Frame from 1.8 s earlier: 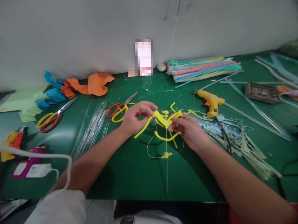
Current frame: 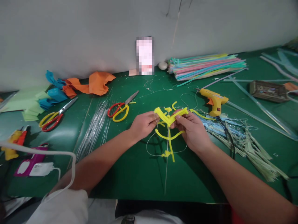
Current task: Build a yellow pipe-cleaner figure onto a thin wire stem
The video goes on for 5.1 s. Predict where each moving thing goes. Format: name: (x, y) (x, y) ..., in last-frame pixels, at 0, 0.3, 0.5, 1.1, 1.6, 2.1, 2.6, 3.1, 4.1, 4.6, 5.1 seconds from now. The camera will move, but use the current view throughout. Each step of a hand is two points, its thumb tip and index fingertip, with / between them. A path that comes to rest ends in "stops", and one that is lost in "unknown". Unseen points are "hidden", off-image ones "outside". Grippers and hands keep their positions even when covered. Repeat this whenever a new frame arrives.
yellow pipe-cleaner figure on wire stem: (169, 126) (168, 126) (167, 127) (164, 129) (164, 130) (164, 130) (166, 132) (168, 131) (168, 130) (167, 128) (165, 129)
left hand: (159, 120)/(161, 121) (154, 114)/(160, 105) (156, 114)/(161, 103) (161, 126)/(162, 113) (154, 123)/(162, 115) (159, 111)/(154, 114) (162, 111)/(159, 114) (163, 111)/(160, 114) (150, 98)/(151, 99) (162, 115)/(163, 115) (164, 116)/(163, 116)
right hand: (175, 115)/(175, 115) (173, 116)/(173, 116) (172, 117)/(171, 116) (168, 119)/(168, 119) (167, 119)/(166, 120) (167, 120)/(166, 120) (163, 127)/(166, 124) (164, 126)/(171, 124) (165, 123)/(170, 122) (169, 122)/(171, 119) (166, 122)/(168, 121)

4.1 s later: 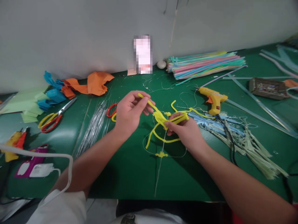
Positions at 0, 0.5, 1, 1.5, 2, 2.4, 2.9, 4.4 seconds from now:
yellow pipe-cleaner figure on wire stem: (166, 129) (166, 127) (164, 128) (163, 127) (163, 128) (161, 129) (162, 135) (163, 130)
left hand: (148, 98)/(149, 99) (160, 115)/(162, 114) (162, 115)/(162, 115) (162, 112)/(160, 114) (162, 117)/(162, 113) (160, 116)/(162, 114) (165, 124)/(166, 120) (162, 118)/(163, 113)
right hand: (164, 122)/(169, 121) (167, 121)/(170, 118) (165, 122)/(167, 120) (164, 122)/(168, 119) (165, 123)/(170, 114) (176, 117)/(176, 116) (165, 127)/(167, 125) (188, 105)/(178, 107)

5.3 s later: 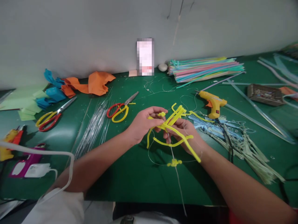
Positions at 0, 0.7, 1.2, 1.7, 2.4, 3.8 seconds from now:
yellow pipe-cleaner figure on wire stem: (168, 131) (168, 130) (173, 130) (183, 127) (184, 132) (188, 134)
left hand: (164, 122)/(167, 113) (167, 123)/(167, 115) (160, 116)/(166, 114) (162, 135)/(166, 133) (158, 123)/(160, 131) (161, 117)/(167, 122)
right hand: (165, 128)/(163, 129) (165, 128)/(169, 128) (171, 123)/(173, 124) (180, 116)/(180, 120) (180, 123)/(178, 121) (184, 122)/(184, 122)

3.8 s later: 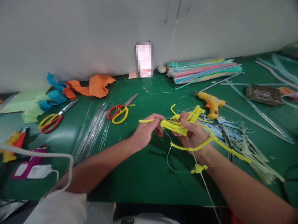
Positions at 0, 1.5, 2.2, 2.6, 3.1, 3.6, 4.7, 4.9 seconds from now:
yellow pipe-cleaner figure on wire stem: (185, 134) (179, 134) (175, 135) (170, 139) (176, 136) (174, 135) (164, 133) (161, 131)
left hand: (159, 119)/(165, 123) (161, 125)/(163, 118) (157, 113)/(155, 116) (163, 123)/(166, 124) (132, 105)/(145, 104) (162, 119)/(164, 119) (167, 122)/(165, 120) (163, 120)/(162, 117)
right hand: (182, 123)/(181, 123) (174, 123)/(175, 123) (169, 125)/(172, 124) (164, 132)/(168, 131) (170, 125)/(173, 124) (169, 126)/(170, 122) (181, 117)/(177, 112) (180, 118)/(179, 114)

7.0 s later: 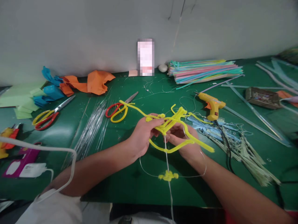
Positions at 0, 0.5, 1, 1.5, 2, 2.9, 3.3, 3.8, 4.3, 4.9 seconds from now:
yellow pipe-cleaner figure on wire stem: (165, 133) (165, 133) (156, 122) (159, 123) (162, 130) stops
left hand: (164, 120)/(162, 120) (163, 119)/(161, 120) (154, 110)/(150, 110) (155, 111)/(155, 115) (157, 122)/(158, 122) (157, 125)/(159, 125) (157, 125)/(158, 126) (156, 125)/(157, 125) (155, 125)/(155, 127) (154, 124)/(154, 126)
right hand: (163, 135)/(166, 131) (164, 137)/(165, 126) (202, 113)/(195, 117) (162, 128)/(162, 124) (168, 135)/(167, 134) (165, 130)/(162, 125) (162, 131)/(163, 129) stops

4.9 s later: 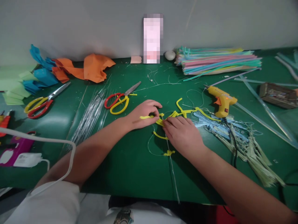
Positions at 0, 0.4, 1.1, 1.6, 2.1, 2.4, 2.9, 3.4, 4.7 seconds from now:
yellow pipe-cleaner figure on wire stem: (163, 126) (163, 126) (163, 125) (163, 125) (163, 125) (163, 125) (163, 126) (165, 126) (166, 120)
left hand: (157, 118)/(157, 120) (157, 118)/(157, 120) (152, 119)/(150, 119) (157, 114)/(152, 119) (157, 113)/(155, 117) (158, 113)/(155, 116) (148, 118)/(154, 119) (160, 116)/(163, 117) (160, 110)/(162, 109)
right hand: (166, 126)/(165, 124) (165, 127)/(165, 126) (164, 127)/(164, 125) (165, 127)/(165, 126) (165, 127)/(164, 126) (165, 128)/(165, 126) (165, 127)/(164, 126) (163, 127)/(166, 123) (189, 105)/(181, 106)

